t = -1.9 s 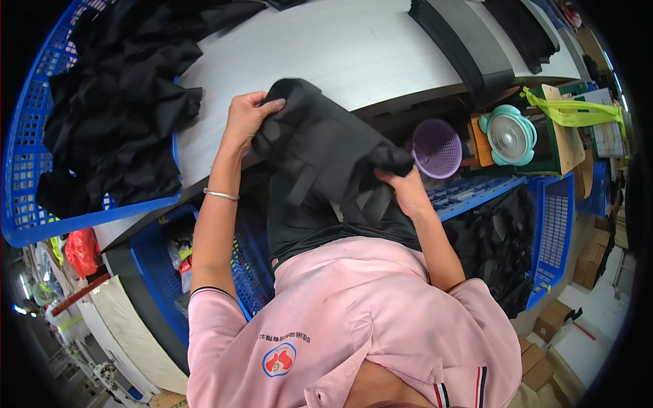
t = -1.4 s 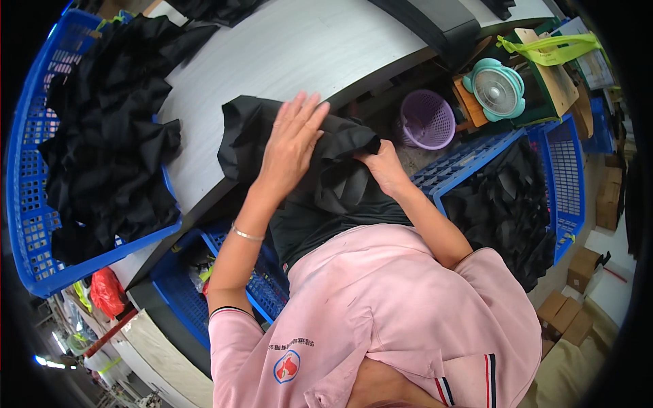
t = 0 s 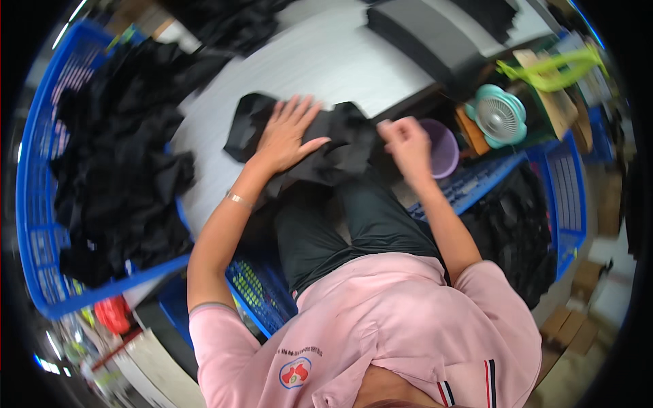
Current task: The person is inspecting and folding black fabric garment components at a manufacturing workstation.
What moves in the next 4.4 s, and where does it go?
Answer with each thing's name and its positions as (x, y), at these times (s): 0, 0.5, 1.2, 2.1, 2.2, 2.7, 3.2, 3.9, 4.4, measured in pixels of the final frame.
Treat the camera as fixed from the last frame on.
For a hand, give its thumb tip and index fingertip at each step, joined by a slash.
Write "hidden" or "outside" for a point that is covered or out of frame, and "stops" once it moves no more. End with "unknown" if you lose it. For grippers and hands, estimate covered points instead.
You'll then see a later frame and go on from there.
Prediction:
black fabric sleeve with strap: (311, 141) (342, 163) (546, 240) hidden hidden hidden hidden hidden hidden
black fabric sleeve with strap: hidden hidden hidden (239, 36) (239, 36) (249, 84) (256, 127) (290, 121) (337, 145)
left hand: (322, 141)/(317, 103) (267, 107)/(275, 90) (260, 128)/(255, 119) (262, 77)/(251, 69) (254, 62)/(242, 58) (249, 122)/(244, 122) (236, 172)/(210, 168) (333, 172)/(339, 146) (383, 209)/(389, 192)
right hand: (379, 128)/(386, 134) (384, 185)/(381, 176) (532, 266)/(530, 260) (344, 118)/(340, 100) (343, 119)/(339, 101) (334, 125)/(330, 105) (308, 138)/(297, 131) (317, 173)/(317, 162) (328, 162)/(318, 149)

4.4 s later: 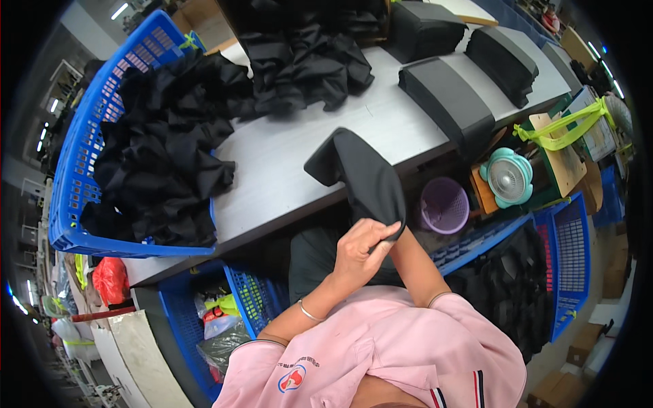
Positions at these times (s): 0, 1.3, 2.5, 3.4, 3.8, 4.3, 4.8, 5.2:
black fabric sleeve with strap: (362, 178) (359, 173) (324, 221) (346, 222) (306, 195) (305, 231) (295, 244) (300, 245)
left hand: (389, 239)/(396, 225) (335, 210)/(342, 204) (305, 186)/(303, 187) (352, 238)/(358, 220) (331, 201)/(333, 182) (320, 189)/(313, 171) (289, 178)/(296, 163) (326, 211)/(328, 197)
right hand: (352, 195)/(346, 182) (343, 163)/(336, 155) (352, 192)/(345, 193) (329, 221)/(313, 220) (314, 233)/(309, 237) (328, 272)/(331, 278) (361, 232)/(360, 233) (351, 193)/(344, 201)

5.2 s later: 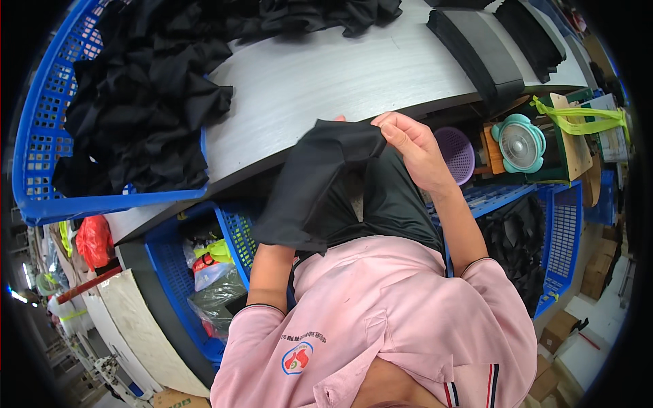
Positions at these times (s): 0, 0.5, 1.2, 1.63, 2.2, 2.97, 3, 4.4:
black fabric sleeve with strap: (311, 184) (318, 174) (329, 160) (324, 160) (334, 169) (324, 83) (324, 83) (316, 72)
right hand: (385, 125)/(373, 134) (377, 118)/(370, 98) (366, 134)/(377, 107) (379, 143)/(389, 116) (387, 138)/(380, 124) (389, 54)/(386, 47) (388, 69)/(383, 63) (374, 84)/(370, 64)

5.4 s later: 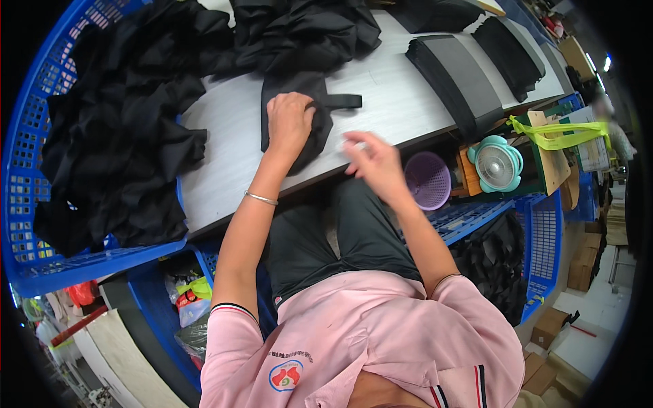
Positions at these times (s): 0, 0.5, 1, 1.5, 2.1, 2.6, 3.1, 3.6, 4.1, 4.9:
black fabric sleeve with strap: (298, 112) (306, 117) (306, 117) (306, 117) (299, 112) (328, 135) (383, 160) (387, 177) (392, 165) (347, 127)
gray stiffener panel: (464, 76) (467, 70) (405, 147) (363, 234) (346, 208) hidden hidden hidden hidden hidden
left hand: (308, 115)/(313, 96) (394, 376)/(409, 352) (370, 207)/(375, 184) (363, 219)/(381, 206) (285, 153)/(282, 124) (341, 214)/(369, 194) (359, 225)/(335, 190) (365, 249)/(383, 220) (358, 247)/(365, 214) (325, 203)/(331, 195)
right hand: (352, 147)/(352, 139) (474, 94)/(476, 90) (398, 190)/(400, 176) (391, 255)/(392, 243) (364, 223)/(359, 194) (335, 178)/(338, 172) (392, 176)/(378, 160) (400, 188)/(383, 176) (393, 178)/(375, 162) (327, 196)/(325, 178)

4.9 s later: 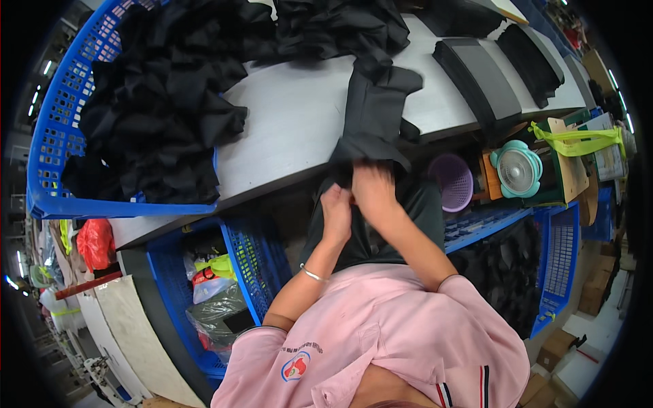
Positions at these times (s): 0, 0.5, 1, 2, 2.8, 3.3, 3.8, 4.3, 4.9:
black fabric sleeve with strap: (374, 114) (358, 119) (356, 139) (353, 208) (370, 220) (387, 218) (389, 220) (387, 210) (368, 208)
left hand: (351, 185)/(357, 178) (349, 186)/(351, 180) (317, 193)/(310, 182) (325, 201)/(333, 193) (336, 212)/(340, 207) (357, 207)/(358, 206) (361, 206)/(364, 201) (363, 205)/(364, 197) (358, 210)/(357, 198)
right hand: (354, 177)/(352, 161) (340, 172)/(338, 158) (347, 200)/(347, 192) (379, 197)/(376, 190) (415, 193)/(400, 181) (425, 182)/(428, 176) (438, 166)/(432, 156) (442, 159)/(444, 140) (393, 194)/(398, 193)

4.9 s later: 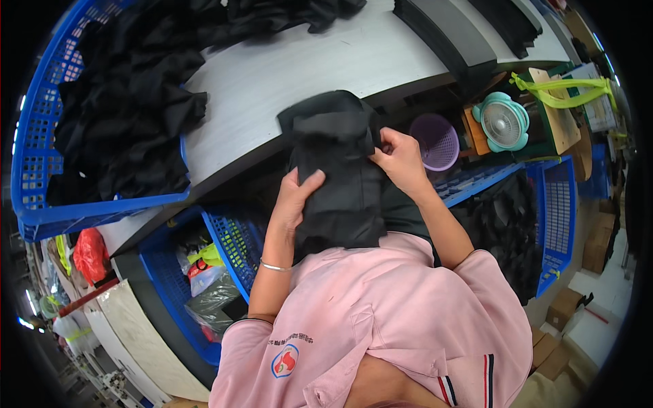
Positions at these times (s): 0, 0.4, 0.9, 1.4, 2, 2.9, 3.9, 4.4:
black fabric sleeve with strap: (335, 171) (335, 184) (445, 198) (494, 287) hidden hidden hidden hidden
black fabric piece: hidden (182, 112) (182, 112) (182, 112) (182, 112) (195, 105) (383, 132) (306, 138)
left hand: (326, 175)/(326, 164) (316, 186)/(321, 171) (361, 198)/(362, 190) (349, 206)/(348, 199) (274, 92)/(278, 91) (193, 119)/(186, 111) (394, 179)/(394, 178) (260, 74)/(269, 77)
right hand: (361, 153)/(366, 152) (369, 158)/(367, 150) (470, 206)/(471, 202) (495, 296)/(504, 297) (385, 185)/(384, 166) (369, 182)/(366, 177) (358, 79)/(349, 80) (353, 190)/(342, 184)

